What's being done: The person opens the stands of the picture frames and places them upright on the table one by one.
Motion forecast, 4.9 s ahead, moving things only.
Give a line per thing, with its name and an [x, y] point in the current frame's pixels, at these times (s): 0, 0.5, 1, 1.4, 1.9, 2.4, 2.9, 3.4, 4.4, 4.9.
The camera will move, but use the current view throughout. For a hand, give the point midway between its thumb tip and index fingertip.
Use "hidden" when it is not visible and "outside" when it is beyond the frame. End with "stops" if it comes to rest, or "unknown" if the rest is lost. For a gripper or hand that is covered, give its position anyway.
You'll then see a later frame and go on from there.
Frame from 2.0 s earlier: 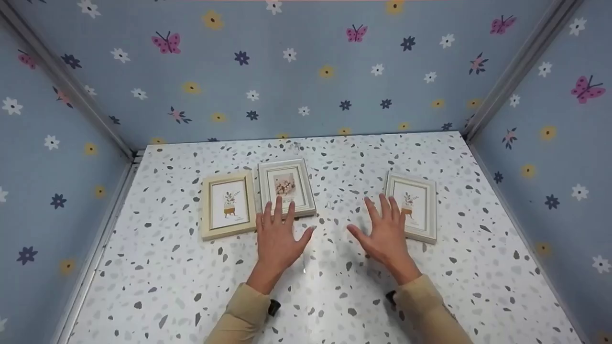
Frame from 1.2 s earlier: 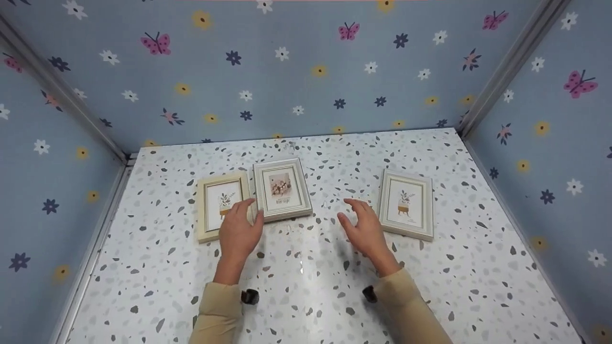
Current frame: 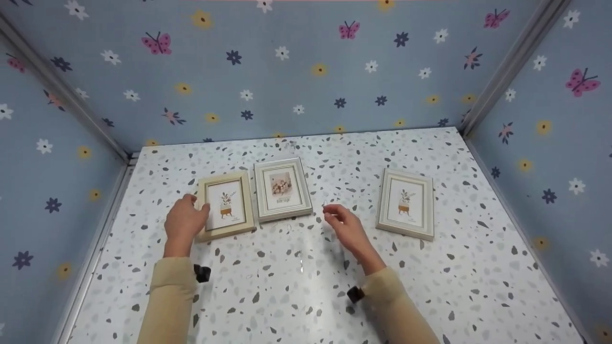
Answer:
cream-gold picture frame with plant print: [226, 204] [226, 204] [226, 204] [225, 205] [227, 209] [230, 212] [229, 208] [229, 211] [240, 214] [242, 222]
left hand: [195, 196] [196, 199] [198, 203] [196, 201] [198, 204] [199, 205] [198, 201] [197, 198] [211, 199] [220, 202]
right hand: [318, 207] [311, 209] [303, 214] [304, 214] [306, 214] [308, 215] [310, 214] [299, 212] [295, 209] [284, 216]

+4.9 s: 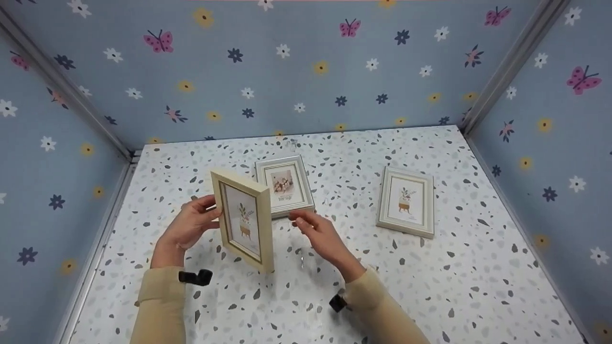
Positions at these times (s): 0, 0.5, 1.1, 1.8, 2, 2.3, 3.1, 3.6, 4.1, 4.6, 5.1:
cream-gold picture frame with plant print: [243, 219] [244, 226] [248, 231] [251, 232] [252, 230] [253, 231] [256, 229] [264, 230] [268, 229] [265, 228] [257, 221]
left hand: [221, 199] [230, 202] [239, 204] [241, 202] [242, 202] [240, 203] [239, 203] [243, 203] [246, 202] [239, 204] [227, 205]
right hand: [285, 213] [266, 231] [252, 238] [250, 232] [251, 232] [254, 233] [269, 226] [275, 225] [277, 225] [284, 221] [282, 216]

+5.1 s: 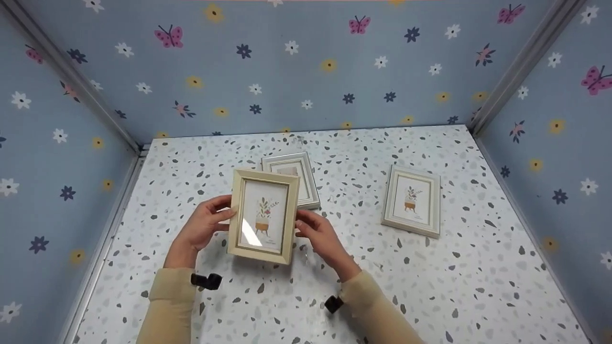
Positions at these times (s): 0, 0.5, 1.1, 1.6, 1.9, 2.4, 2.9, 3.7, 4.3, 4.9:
cream-gold picture frame with plant print: [263, 216] [256, 212] [239, 203] [228, 198] [228, 200] [225, 206] stops
left hand: [234, 200] [224, 203] [208, 198] [198, 192] [198, 193] [197, 207] [192, 207] [212, 215] [273, 207] [282, 188]
right hand: [287, 212] [282, 207] [264, 195] [253, 193] [252, 196] [251, 204] [257, 206] [287, 196] [309, 188] [319, 183]

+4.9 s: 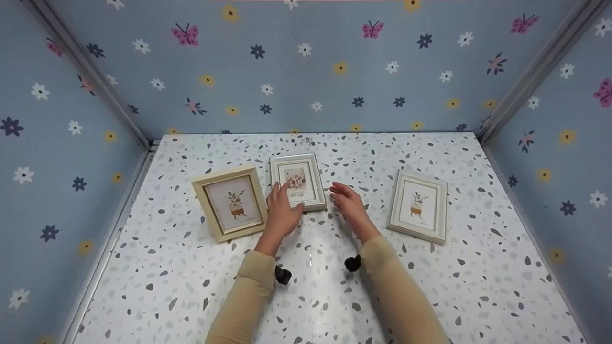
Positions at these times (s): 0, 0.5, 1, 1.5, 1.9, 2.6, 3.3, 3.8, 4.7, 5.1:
silver picture frame with pink flower photo: [296, 183] [297, 183] [299, 180] [308, 174] [313, 175] [319, 182] [321, 192] [321, 197] [320, 203] [317, 206]
left hand: [289, 188] [279, 181] [275, 176] [276, 174] [271, 178] [275, 183] [288, 190] stops
right hand: [326, 184] [320, 182] [324, 179] [330, 176] [332, 182] [339, 195] [343, 204] [339, 204] [340, 205] [341, 211]

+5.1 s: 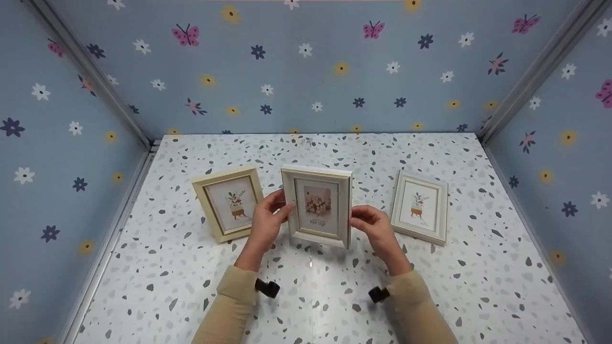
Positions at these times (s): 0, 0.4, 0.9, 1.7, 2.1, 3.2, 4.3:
silver picture frame with pink flower photo: [318, 206] [317, 216] [311, 232] [309, 234] [309, 234] [319, 228] [322, 206]
left hand: [285, 192] [289, 195] [296, 201] [297, 203] [295, 203] [296, 203] [290, 189]
right hand: [342, 211] [344, 210] [333, 213] [317, 230] [325, 226] [335, 217] [351, 186]

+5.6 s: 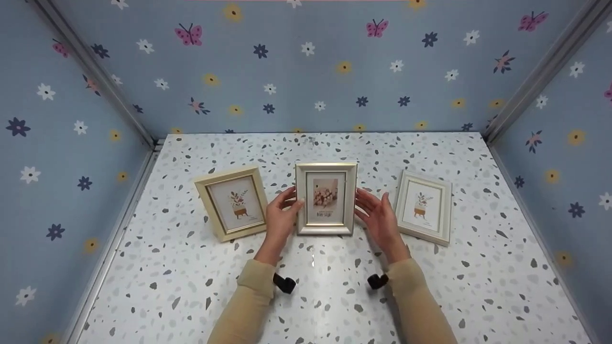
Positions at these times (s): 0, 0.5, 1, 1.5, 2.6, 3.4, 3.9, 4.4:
left hand: [293, 189] [292, 192] [292, 190] [292, 193] [334, 211] [382, 211] [389, 201] [385, 194]
right hand: [364, 187] [360, 189] [354, 187] [352, 191] [389, 210] [447, 217] [453, 211] [446, 210]

